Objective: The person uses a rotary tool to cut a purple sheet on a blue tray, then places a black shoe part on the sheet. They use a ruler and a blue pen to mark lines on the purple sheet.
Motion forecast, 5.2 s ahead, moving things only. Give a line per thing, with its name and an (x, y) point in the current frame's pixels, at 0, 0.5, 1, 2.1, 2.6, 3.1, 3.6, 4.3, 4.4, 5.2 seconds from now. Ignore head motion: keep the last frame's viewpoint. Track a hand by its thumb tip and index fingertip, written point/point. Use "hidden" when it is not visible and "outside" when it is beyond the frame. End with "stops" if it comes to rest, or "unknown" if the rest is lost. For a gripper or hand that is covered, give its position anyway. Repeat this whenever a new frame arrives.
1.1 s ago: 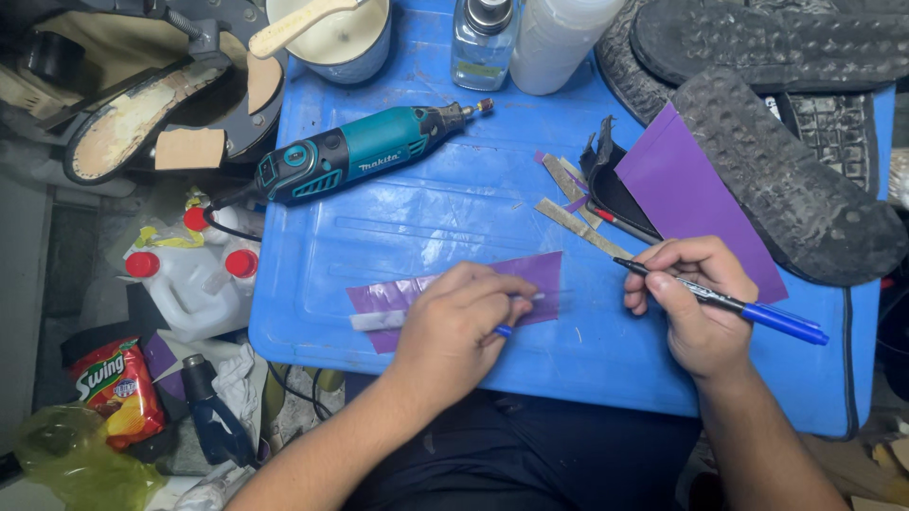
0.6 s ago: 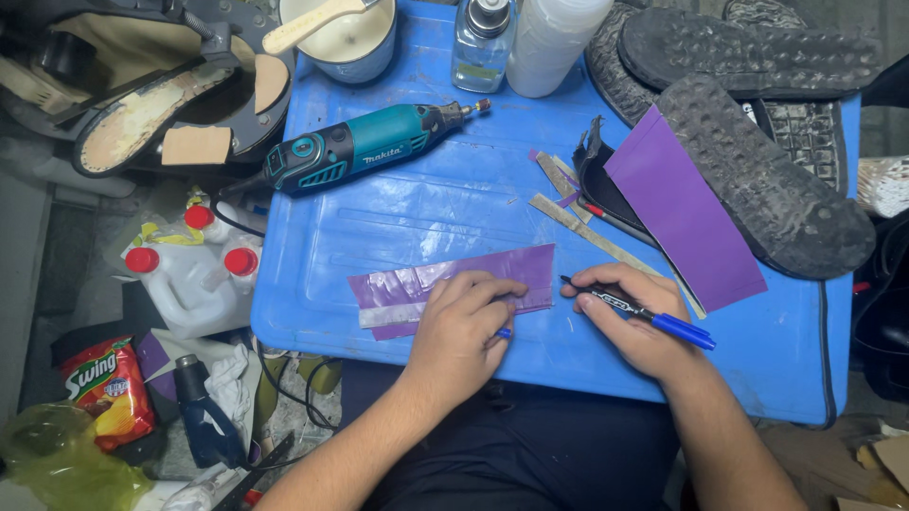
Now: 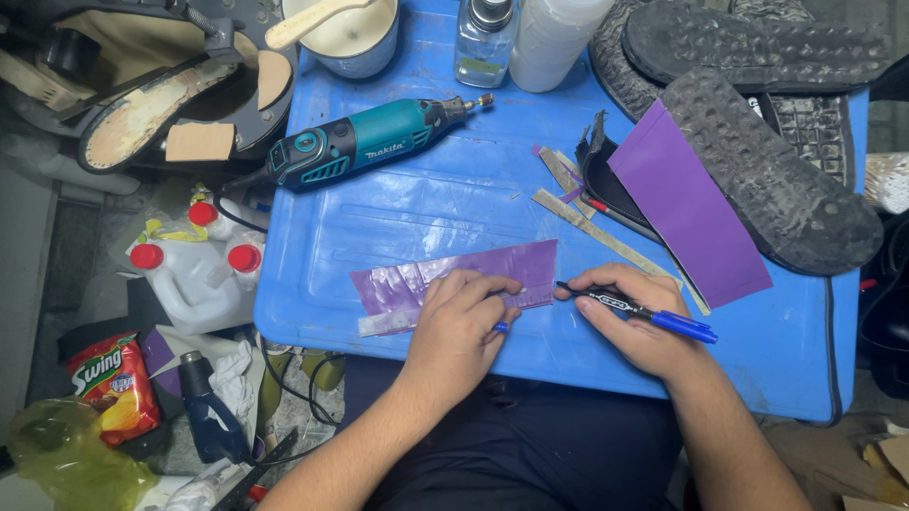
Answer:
black and blue marker pen: (636, 311) (636, 311) (635, 311) (621, 322) (654, 311) (622, 322) (622, 319) (621, 320) (622, 320) (661, 301)
clear plastic ruler: (457, 311) (456, 306) (457, 310) (455, 310) (455, 311) (455, 310) (457, 309) (458, 307) (458, 306) (519, 297)
small blue pen cap: (501, 326) (497, 320) (497, 322) (492, 313) (493, 314) (495, 314) (492, 309) (496, 304) (496, 303) (524, 270)
left hand: (512, 321)/(502, 320) (499, 323)/(506, 314) (514, 317)/(499, 318) (514, 314)/(495, 317) (515, 313)/(498, 316) (514, 315)/(500, 314) (515, 312)/(496, 313) (516, 310)/(508, 291) (517, 310)/(507, 292) (512, 273)/(516, 262)
right hand: (581, 304)/(576, 286) (580, 306)/(577, 289) (580, 304)/(577, 287) (563, 325)/(560, 306) (590, 308)/(587, 295) (565, 323)/(561, 308) (565, 324)/(562, 308) (563, 322)/(562, 307) (563, 323)/(562, 307) (604, 281)/(597, 266)

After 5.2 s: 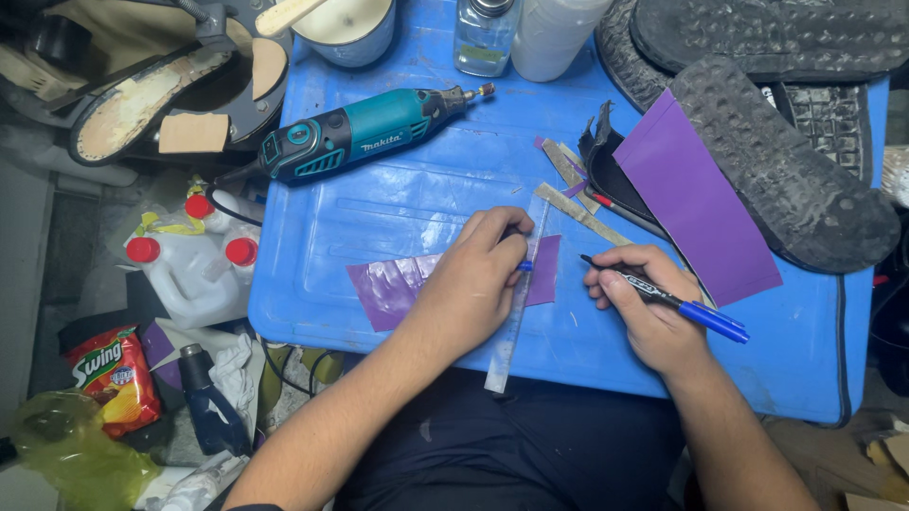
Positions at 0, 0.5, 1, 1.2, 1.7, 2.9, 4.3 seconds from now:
black and blue marker pen: (665, 298) (662, 294) (648, 290) (639, 291) (633, 297) (631, 296) (626, 249)
clear plastic ruler: (518, 294) (530, 297) stops
small blue pen cap: (524, 265) (510, 287) (511, 288) (511, 288) (510, 289) (510, 289) (512, 298)
left hand: (511, 269)/(516, 258) (536, 303)/(494, 296) (539, 304)/(495, 297) (539, 305)/(496, 296) (538, 305)/(494, 296) (535, 305)/(491, 298) (532, 308)/(502, 299)
right hand: (607, 277)/(599, 262) (601, 274)/(604, 257) (597, 274)/(593, 252) (592, 276)/(586, 250) (584, 284)/(575, 255) (584, 282)/(576, 254) (577, 247)/(572, 236)

